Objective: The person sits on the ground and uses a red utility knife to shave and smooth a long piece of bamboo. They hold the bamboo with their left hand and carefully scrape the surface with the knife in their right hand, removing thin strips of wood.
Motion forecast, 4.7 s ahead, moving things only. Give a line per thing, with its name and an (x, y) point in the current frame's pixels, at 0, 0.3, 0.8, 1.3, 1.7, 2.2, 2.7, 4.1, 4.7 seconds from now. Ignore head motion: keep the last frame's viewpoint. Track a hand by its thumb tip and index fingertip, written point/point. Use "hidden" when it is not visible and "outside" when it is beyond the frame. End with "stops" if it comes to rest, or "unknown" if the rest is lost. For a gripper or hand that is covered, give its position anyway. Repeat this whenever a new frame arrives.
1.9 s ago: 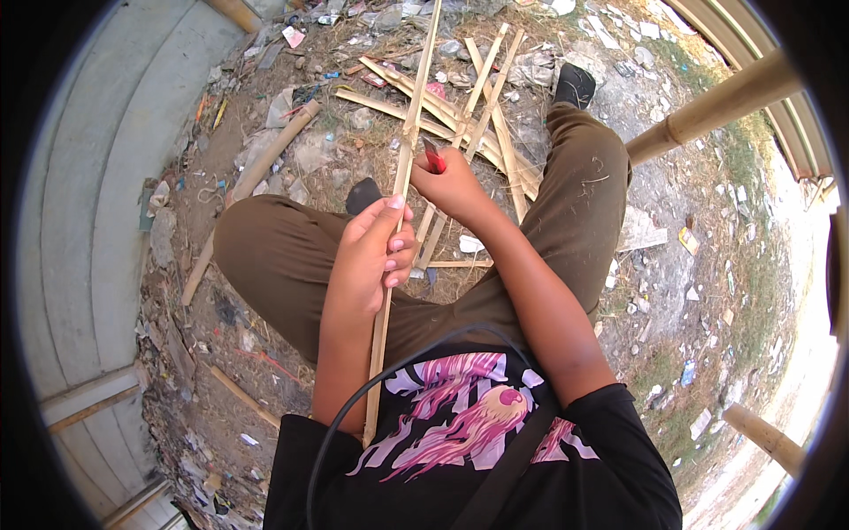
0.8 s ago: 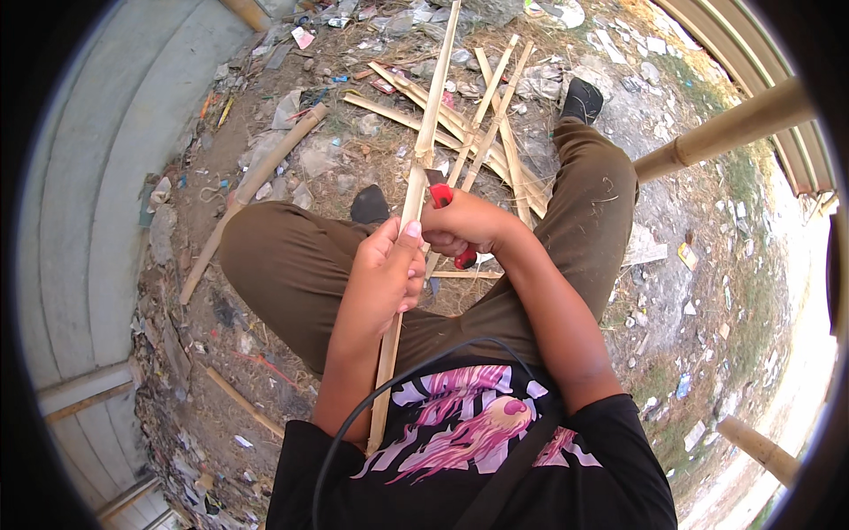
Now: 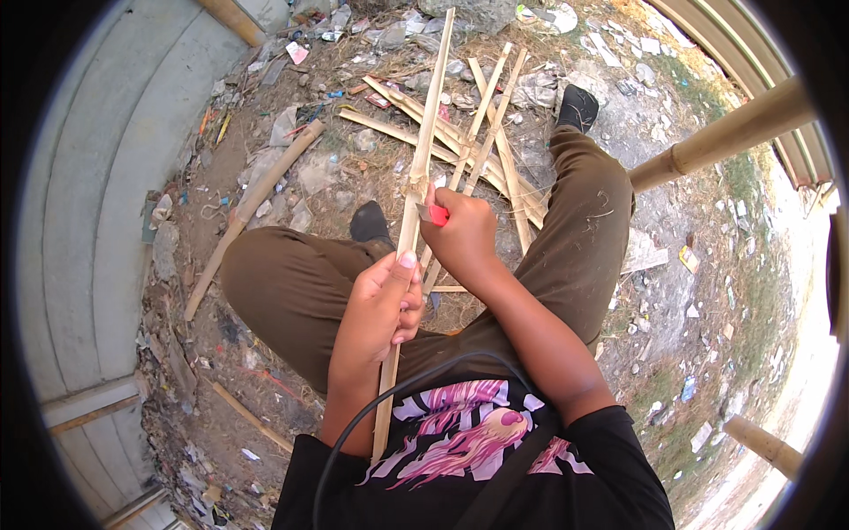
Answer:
long bamboo strip: (411, 220) (425, 219) (441, 245) (407, 292) (405, 299) (389, 331) (406, 217) (399, 227) (397, 226)
red utility knife: (438, 215) (453, 180) (494, 117) (459, 122) (448, 139) (494, 98) (429, 161) (414, 162) (408, 180)
left hand: (411, 251)/(417, 281) (420, 260)/(423, 290) (421, 292)/(425, 321) (397, 355)/(403, 379) (399, 359)/(402, 383) (384, 390)/(391, 410) (407, 252)/(408, 284) (392, 254)/(401, 290) (390, 254)/(400, 289)
right hand: (428, 190)/(441, 214) (449, 175)/(459, 186) (497, 123)/(501, 127) (473, 125)/(474, 129) (463, 143)/(466, 145) (466, 95)/(477, 113) (425, 166)/(440, 160) (431, 161)/(440, 164) (423, 179)/(433, 177)

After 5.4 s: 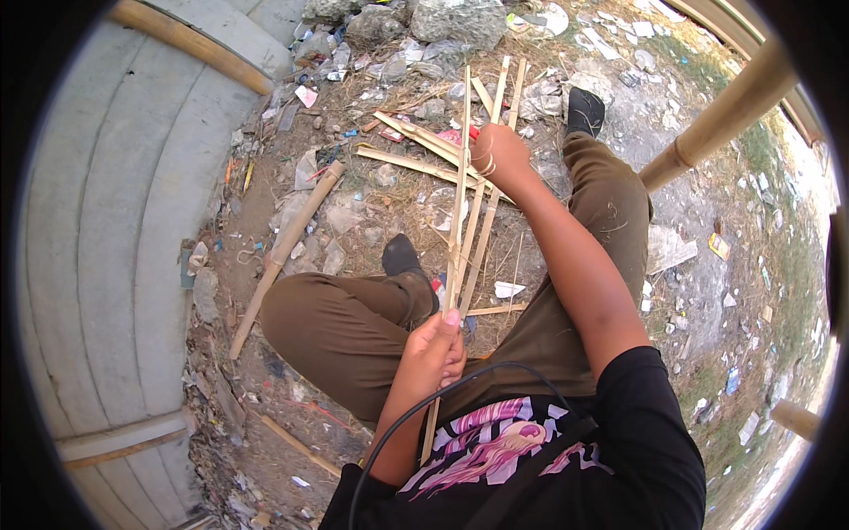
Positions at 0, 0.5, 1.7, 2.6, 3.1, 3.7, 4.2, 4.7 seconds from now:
long bamboo strip: (454, 265) (446, 265) (416, 260) (431, 266) (434, 278) (436, 273) (437, 271) (447, 273)
red utility knife: (475, 134) (502, 109) (437, 222) (453, 153) (459, 153) (459, 149) (487, 121) (489, 114)
left hand: (450, 311)/(453, 340) (451, 308)/(461, 321) (427, 291)/(432, 317) (441, 311)/(440, 331) (443, 324)/(445, 340) (442, 316)/(453, 329) (441, 314)/(452, 327) (451, 317)/(463, 325)
right hand: (473, 147)/(486, 149) (463, 125)/(475, 133) (447, 224)/(457, 218) (467, 155)/(470, 156) (469, 159)/(473, 160) (461, 167)/(468, 167) (445, 127)/(457, 123) (464, 119)/(470, 132)

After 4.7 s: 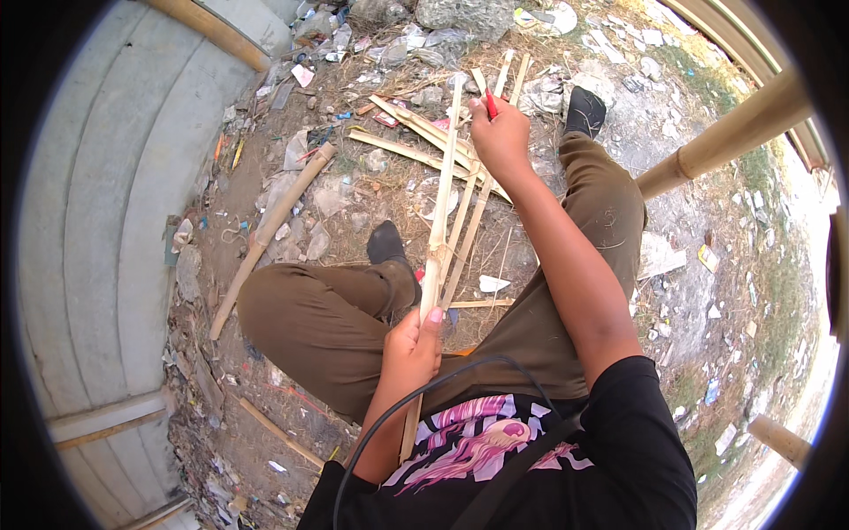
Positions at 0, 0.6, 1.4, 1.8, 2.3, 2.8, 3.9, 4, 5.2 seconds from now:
long bamboo strip: (434, 265) (426, 252) (393, 232) (386, 232) (399, 238) (405, 238) (370, 225) (387, 225) (351, 230)
red utility knife: (491, 106) (474, 134) (441, 144) (406, 204) (419, 156) (426, 155) (390, 198) (408, 163) (426, 155)
left hand: (435, 311)/(447, 319) (444, 307)/(442, 325) (389, 270)/(400, 302) (385, 268)/(396, 304) (395, 273)/(407, 308) (408, 281)/(417, 316) (368, 261)/(389, 301) (381, 266)/(400, 305) (360, 279)/(374, 306)
right hand: (464, 108)/(469, 122) (472, 120)/(481, 132) (432, 164)/(450, 160) (418, 198)/(431, 197) (428, 151)/(438, 151) (452, 146)/(451, 142) (402, 186)/(410, 181) (424, 164)/(427, 162) (418, 161)/(431, 162)

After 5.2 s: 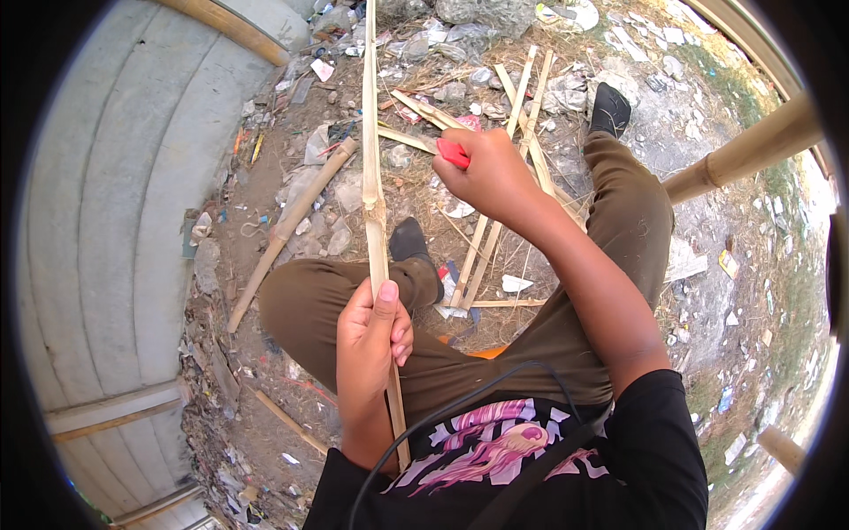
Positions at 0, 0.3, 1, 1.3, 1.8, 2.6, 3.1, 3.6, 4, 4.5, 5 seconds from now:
long bamboo strip: (375, 231) (392, 233) (433, 274) (437, 270) (441, 286) (419, 276) (441, 264) (391, 187) (403, 197) (443, 214) (420, 222)
red utility knife: (452, 154) (421, 190) (482, 108) (471, 128) (480, 109) (495, 98) (566, 67) (474, 120) (435, 163) (481, 103) (468, 131)
left hand: (385, 281)/(399, 308) (398, 280)/(411, 306) (438, 341)/(444, 360) (437, 333)/(443, 354) (446, 352)/(447, 375) (421, 338)/(426, 362) (440, 329)/(444, 348) (396, 226)/(407, 267) (411, 227)/(415, 267) (446, 259)/(454, 288) (420, 271)/(427, 311)
right hand: (444, 159)/(457, 161) (435, 189)/(443, 184) (489, 111)/(497, 109) (475, 130)/(485, 131) (491, 119)/(493, 119) (466, 105)/(478, 127) (536, 64)/(528, 66) (455, 141)/(471, 145) (447, 168)/(450, 164) (484, 112)/(492, 115) (458, 132)/(478, 143)

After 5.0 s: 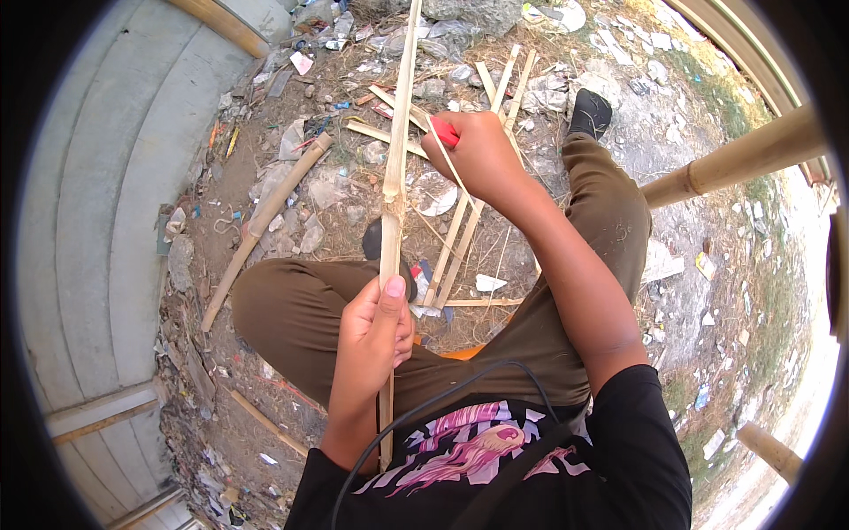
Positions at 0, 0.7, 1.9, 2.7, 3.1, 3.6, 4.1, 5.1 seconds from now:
long bamboo strip: (391, 225) (418, 240) (388, 232) (377, 230) (358, 240) (371, 240) (368, 239) (424, 248)
red utility knife: (443, 131) (449, 111) (412, 153) (406, 175) (381, 219) (397, 221) (390, 201) (540, 67)
left hand: (391, 276)/(398, 316) (404, 291)/(417, 333) (397, 281)/(401, 311) (379, 285)/(391, 322) (364, 281)/(376, 320) (377, 285)/(388, 322) (377, 284)/(386, 319) (422, 311)/(443, 316)
right hand: (432, 131)/(452, 143) (443, 121)/(449, 126) (421, 161)/(429, 155) (399, 175)/(418, 176) (395, 213)/(400, 211) (388, 230)/(403, 216) (398, 200)/(409, 199) (506, 78)/(510, 97)

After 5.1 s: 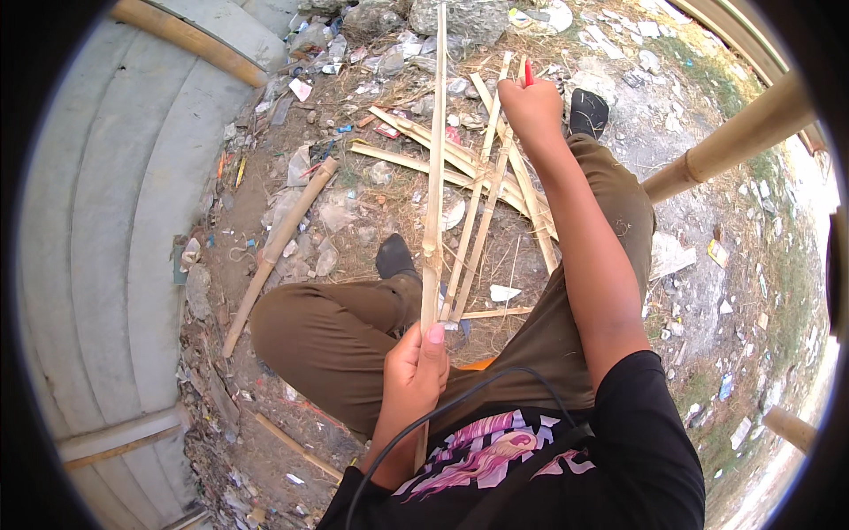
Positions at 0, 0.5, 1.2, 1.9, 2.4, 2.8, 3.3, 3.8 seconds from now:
long bamboo strip: (431, 265) (381, 270) (439, 268) (376, 247) (376, 247) (382, 255) (469, 276) (435, 272)
red utility knife: (528, 74) (394, 231) (470, 104) (450, 125) (395, 211) (397, 204) (516, 58) (497, 111)
left hand: (433, 326)/(454, 329) (376, 312)/(400, 351) (436, 320)/(444, 354) (384, 296)/(401, 325) (386, 292)/(399, 322) (403, 304)/(410, 323) (469, 340)/(476, 351) (440, 335)/(445, 359)
right hand: (496, 90)/(502, 107) (393, 230)/(400, 224) (462, 111)/(473, 125) (431, 142)/(449, 156) (400, 214)/(411, 204) (398, 201)/(409, 198) (499, 65)/(502, 78) (475, 90)/(480, 97)

